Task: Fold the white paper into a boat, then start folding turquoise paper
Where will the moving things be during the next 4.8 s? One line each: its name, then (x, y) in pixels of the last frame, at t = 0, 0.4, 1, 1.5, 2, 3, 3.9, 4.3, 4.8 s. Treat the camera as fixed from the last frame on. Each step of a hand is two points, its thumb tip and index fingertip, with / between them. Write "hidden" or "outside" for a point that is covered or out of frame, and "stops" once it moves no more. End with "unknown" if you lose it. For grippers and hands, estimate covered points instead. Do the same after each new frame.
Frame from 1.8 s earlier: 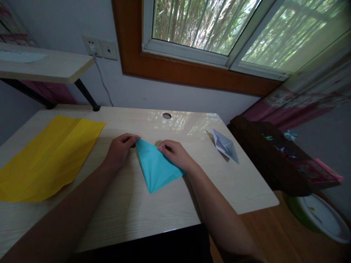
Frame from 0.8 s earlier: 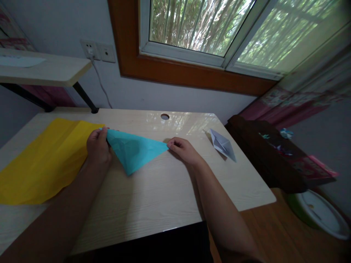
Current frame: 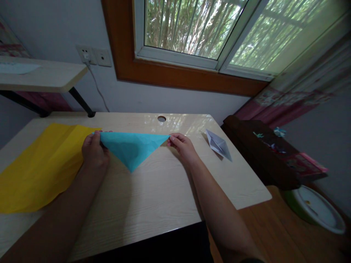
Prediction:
turquoise paper: (134, 147) (135, 147) (146, 145) (149, 145) (152, 146) (151, 152) (145, 148) (149, 147) (148, 149)
left hand: (100, 131)/(101, 132) (103, 131)/(102, 133) (112, 132)/(114, 133) (114, 133)/(116, 134) (115, 133)/(118, 135) (146, 159)/(150, 149) (129, 149)/(123, 137) (133, 149)/(131, 137) (138, 154)/(139, 143)
right hand: (170, 138)/(169, 137) (169, 139)/(168, 139) (180, 133)/(178, 138) (182, 133)/(179, 137) (186, 132)/(183, 139) (154, 152)/(150, 144) (174, 146)/(174, 136) (168, 144)/(165, 135) (152, 168)/(149, 148)

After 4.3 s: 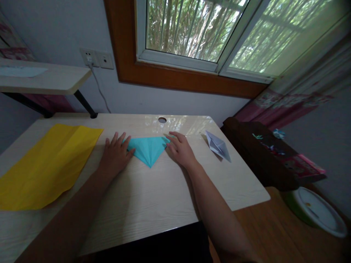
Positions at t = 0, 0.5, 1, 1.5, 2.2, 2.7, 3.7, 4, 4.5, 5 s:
turquoise paper: (150, 148) (149, 150) (148, 149) (148, 149) (144, 159) (143, 154) (146, 158) (145, 158) (145, 156) (148, 154)
left hand: (134, 149)/(132, 137) (140, 154)/(140, 143) (142, 156)/(139, 142) (138, 151)/(135, 151) (135, 145)/(129, 134) (140, 149)/(131, 134) (142, 146)/(140, 143) (140, 145)/(140, 141) (139, 144)/(138, 141) (138, 142)/(139, 140)
right hand: (169, 145)/(165, 136) (153, 168)/(150, 149) (155, 171)/(152, 149) (167, 155)/(163, 149) (165, 155)/(160, 150) (164, 153)/(161, 142) (163, 150)/(163, 140) (165, 149)/(165, 138) (166, 147)/(165, 138) (162, 148)/(164, 137)

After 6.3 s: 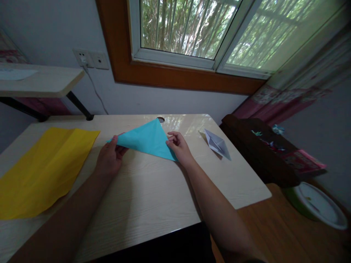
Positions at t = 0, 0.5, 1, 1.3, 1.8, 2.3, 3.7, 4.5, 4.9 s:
turquoise paper: (150, 140) (155, 138) (153, 139) (155, 142) (154, 144) (155, 142) (156, 144) (162, 136) (155, 141)
left hand: (117, 136)/(121, 135) (120, 137)/(122, 133) (119, 138)/(121, 135) (118, 137)/(121, 136) (117, 137)/(120, 136) (119, 137)/(116, 132) (127, 144)/(125, 143) (128, 141)/(129, 145) (134, 145)/(137, 137)
right hand: (167, 142)/(169, 135) (171, 140)/(173, 134) (170, 141)/(172, 134) (173, 137)/(169, 136) (169, 142)/(167, 135) (170, 141)/(170, 133) (170, 139)/(165, 138) (169, 139)/(170, 143) (169, 140)/(169, 142)

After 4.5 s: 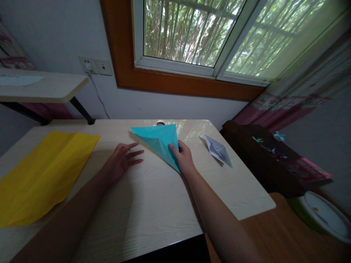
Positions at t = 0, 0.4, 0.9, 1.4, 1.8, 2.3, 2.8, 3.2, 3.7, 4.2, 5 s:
turquoise paper: (163, 142) (156, 146) (153, 141) (152, 147) (151, 150) (150, 151) (149, 154) (149, 155) (150, 156) (152, 157) (154, 160)
left hand: (128, 147)/(129, 150) (134, 150)/(138, 142) (132, 149)/(131, 144) (128, 147)/(128, 148) (125, 146)/(126, 147) (122, 144)/(122, 146) (121, 145)/(123, 145) (121, 148)/(123, 146) (118, 152)/(127, 147) (122, 160)/(129, 150) (127, 158)/(132, 155)
right hand: (170, 145)/(171, 149) (169, 146)/(170, 148) (174, 143)/(173, 145) (177, 142)/(182, 134) (177, 142)/(179, 135) (176, 144)/(174, 143) (175, 146)/(172, 146) (175, 146)/(172, 146) (176, 146)/(173, 146) (177, 145)/(175, 145) (178, 146)/(176, 144)

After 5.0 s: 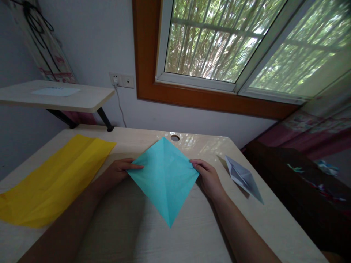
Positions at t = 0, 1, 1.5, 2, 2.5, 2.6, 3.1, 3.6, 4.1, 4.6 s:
turquoise paper: (166, 177) (166, 167) (165, 166) (167, 155) (165, 159) (160, 163) (159, 162) (168, 168) (171, 174) (170, 174)
left hand: (138, 171)/(144, 168) (135, 166)/(140, 164) (136, 165)/(139, 162) (139, 163)/(141, 165) (141, 173)/(142, 172) (141, 179)/(143, 172) (146, 175)/(145, 172) (165, 184)/(165, 183) (156, 169)/(147, 161) (153, 167)/(153, 174)
right hand: (193, 164)/(191, 162) (197, 163)/(194, 161) (190, 175)/(187, 167) (192, 169)/(193, 174) (196, 166)/(194, 164) (192, 170)/(192, 170) (190, 170)/(195, 152) (175, 174)/(175, 161) (173, 177)/(175, 160) (175, 175)/(174, 158)

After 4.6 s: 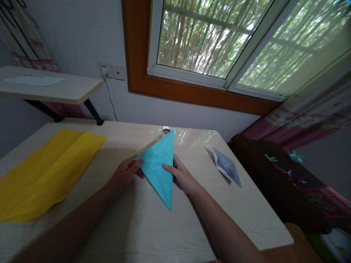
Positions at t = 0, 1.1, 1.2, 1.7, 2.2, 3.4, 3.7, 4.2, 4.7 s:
turquoise paper: (160, 165) (154, 160) (152, 157) (148, 164) (146, 168) (149, 178) (151, 187) (145, 196) (158, 168)
left hand: (144, 159)/(144, 166) (142, 161)/(138, 164) (141, 160)/(137, 163) (136, 153)/(136, 149) (121, 146)/(119, 148) (129, 148)/(130, 147) (135, 150)/(135, 148) (137, 152)/(136, 149) (134, 150)/(140, 149)
right hand: (165, 166)/(164, 151) (163, 173)/(166, 152) (166, 171)/(168, 154) (174, 164)/(176, 159) (174, 166)/(174, 161) (174, 172)/(168, 162) (167, 184)/(155, 171) (147, 191)/(140, 170) (160, 162)/(163, 150)

